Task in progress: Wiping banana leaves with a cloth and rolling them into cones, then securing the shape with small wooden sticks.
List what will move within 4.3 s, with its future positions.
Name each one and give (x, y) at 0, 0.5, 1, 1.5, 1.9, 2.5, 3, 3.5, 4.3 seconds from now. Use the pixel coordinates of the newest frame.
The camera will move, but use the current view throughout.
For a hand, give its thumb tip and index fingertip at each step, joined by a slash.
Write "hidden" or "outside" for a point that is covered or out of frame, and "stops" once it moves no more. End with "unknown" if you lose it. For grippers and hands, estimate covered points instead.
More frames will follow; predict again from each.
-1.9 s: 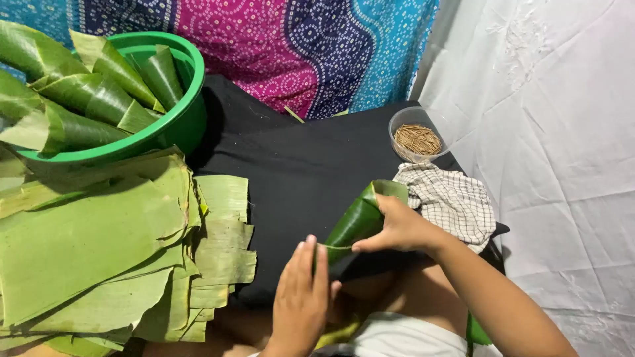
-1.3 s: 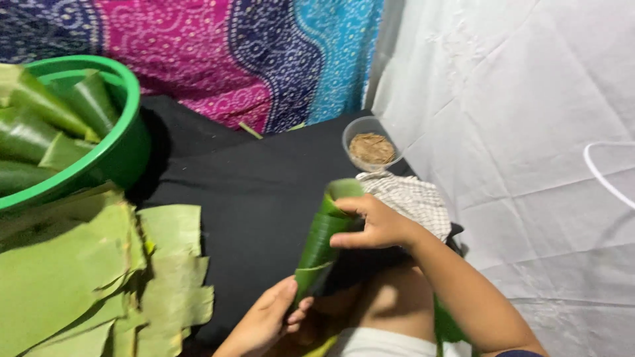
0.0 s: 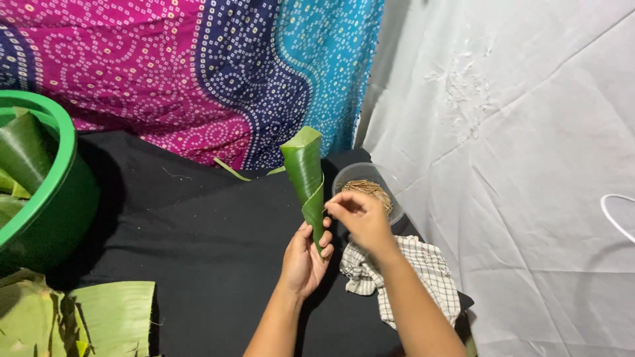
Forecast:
rolled banana leaf cone: (307, 181) (308, 177) (315, 173) (323, 177) (326, 179) stops
small wooden stick: (324, 210) (322, 216) (322, 220) (324, 224) hidden hidden hidden hidden hidden
right hand: (332, 210)/(329, 207) (327, 217)/(329, 214) (329, 221)/(331, 219) (324, 222)/(328, 221) (324, 223)/(328, 223) (332, 225)/(332, 221) stops

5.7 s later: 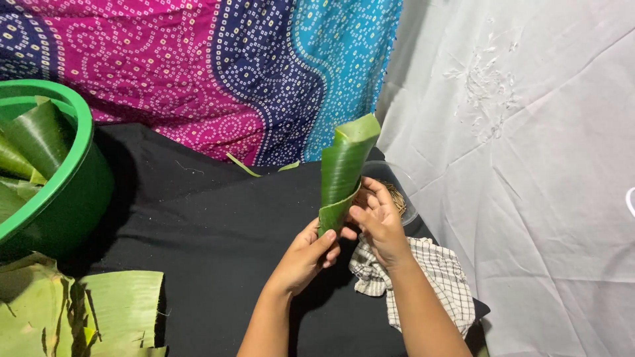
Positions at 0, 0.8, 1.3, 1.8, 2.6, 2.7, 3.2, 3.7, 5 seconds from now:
rolled banana leaf cone: (342, 176) (340, 169) (336, 169) (340, 171) (339, 171) (338, 172) (339, 173) (368, 186) (13, 213)
left hand: (333, 232)/(344, 219) (321, 225)/(337, 207) (319, 224)/(336, 207) (318, 224)/(335, 209) (327, 222)/(336, 225) (327, 222)/(334, 230) (328, 222)/(333, 234) (333, 227)/(347, 220) outside
right hand: (353, 212)/(357, 179) (346, 221)/(350, 211) (342, 227)/(341, 216) (338, 225)/(338, 225) (346, 219)/(346, 207) (342, 221)/(340, 217) (337, 223)/(337, 221) (363, 212)/(413, 168) (10, 257)/(7, 163)

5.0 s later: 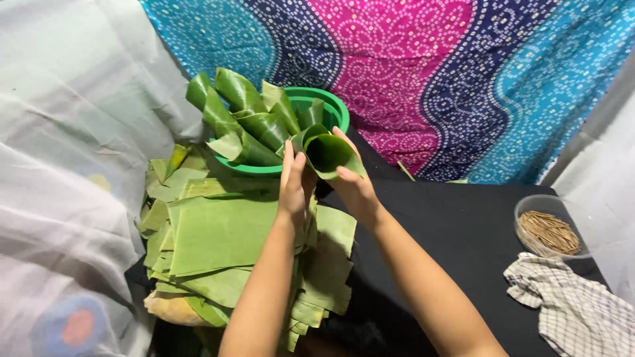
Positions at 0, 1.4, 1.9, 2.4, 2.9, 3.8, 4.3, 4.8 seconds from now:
rolled banana leaf cone: (325, 156) (291, 139) stops
banana leaf piece with a torn end: (238, 233) (237, 232) (293, 225) (423, 260) stops
white checkered cloth: (575, 307) (575, 307) (575, 307) (579, 296) (583, 281) (501, 254) (398, 256) (559, 289)
left hand: (306, 149)/(288, 135) (201, 246)/(178, 245) (237, 233)/(227, 230) (369, 277)/(365, 257) (363, 278)/(366, 261) (370, 280)/(364, 260) (364, 282)/(360, 267) (365, 283)/(363, 263)
right hand: (339, 171)/(338, 131) (290, 231)/(290, 222) (367, 217)/(361, 209) (535, 264)/(532, 247) (607, 277)/(606, 268) (481, 246)/(481, 234) (369, 265)/(374, 240) (531, 279)/(529, 259)

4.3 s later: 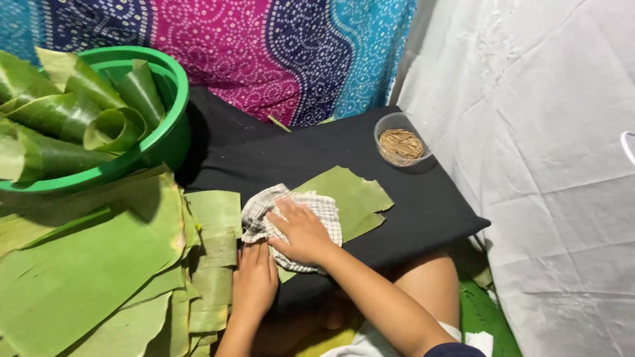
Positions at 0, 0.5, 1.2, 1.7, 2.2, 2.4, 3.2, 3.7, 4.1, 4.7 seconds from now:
banana leaf piece with a torn end: (322, 203) (322, 203) (318, 216) (334, 237) (327, 230) stops
white checkered cloth: (293, 224) (425, 198) (450, 205) (450, 205) (434, 187) (428, 192) (374, 198) (299, 244) (389, 203) (437, 201)
left hand: (273, 259)/(265, 245) (274, 259)/(267, 240) (287, 278)/(284, 258) (260, 241)/(243, 230) (281, 256)/(273, 237) (280, 257)/(269, 237) (278, 266)/(267, 243) (270, 271)/(267, 258) (273, 264)/(266, 243) (285, 285)/(293, 258)
right hand: (272, 241)/(270, 213) (406, 195)/(401, 179) (383, 198)/(381, 195) (391, 172)/(390, 166) (426, 193)/(420, 177) (428, 178)/(429, 165) (354, 196)/(353, 173) (274, 252)/(272, 229) (371, 200)/(368, 181) (371, 266)/(354, 233)

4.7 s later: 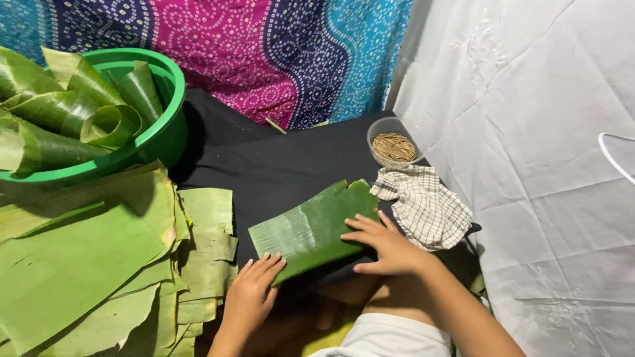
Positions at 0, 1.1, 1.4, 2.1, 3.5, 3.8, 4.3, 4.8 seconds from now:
banana leaf piece with a torn end: (315, 230) (305, 247) (301, 254) (302, 251) (326, 243) (334, 236) (348, 121) (362, 124)
left hand: (274, 288)/(282, 261) (258, 267)/(251, 272) (254, 274)/(248, 275) (260, 252)/(211, 231) (309, 286)/(292, 258) (306, 271)/(322, 280) (326, 164)/(349, 164) (346, 159)/(359, 162)
right hand: (360, 271)/(344, 238) (384, 183)/(357, 223) (354, 208)/(354, 213) (335, 276)/(342, 283) (333, 273)/(336, 246) (337, 270)/(346, 241) (404, 157)/(403, 151) (381, 174)/(385, 172)

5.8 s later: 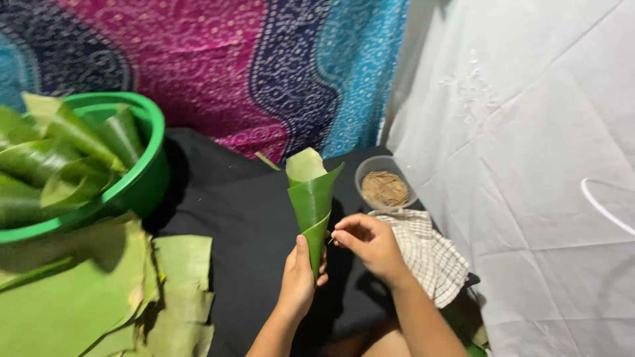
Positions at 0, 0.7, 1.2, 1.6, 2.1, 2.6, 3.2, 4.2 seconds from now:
banana leaf piece with a torn end: (312, 203) (264, 241) (268, 248) (268, 248) (268, 247) (269, 247) (259, 274) (298, 294)
small wooden stick: (330, 238) (279, 293) (284, 297) (279, 300) (272, 302) (271, 304) hidden hidden
left hand: (299, 234)/(327, 240) (253, 289)/(288, 285) (257, 296)/(285, 295) (255, 297)/(285, 293) (258, 297)/(285, 298) (259, 298)/(290, 288) (261, 309)/(280, 296) (231, 319)/(247, 285)
right hand: (340, 238)/(337, 229) (288, 296)/(287, 292) (290, 299)/(290, 291) (284, 302)/(283, 300) (279, 304)/(278, 305) (278, 306)/(276, 306) (281, 313)/(278, 311) (330, 296)/(350, 305)

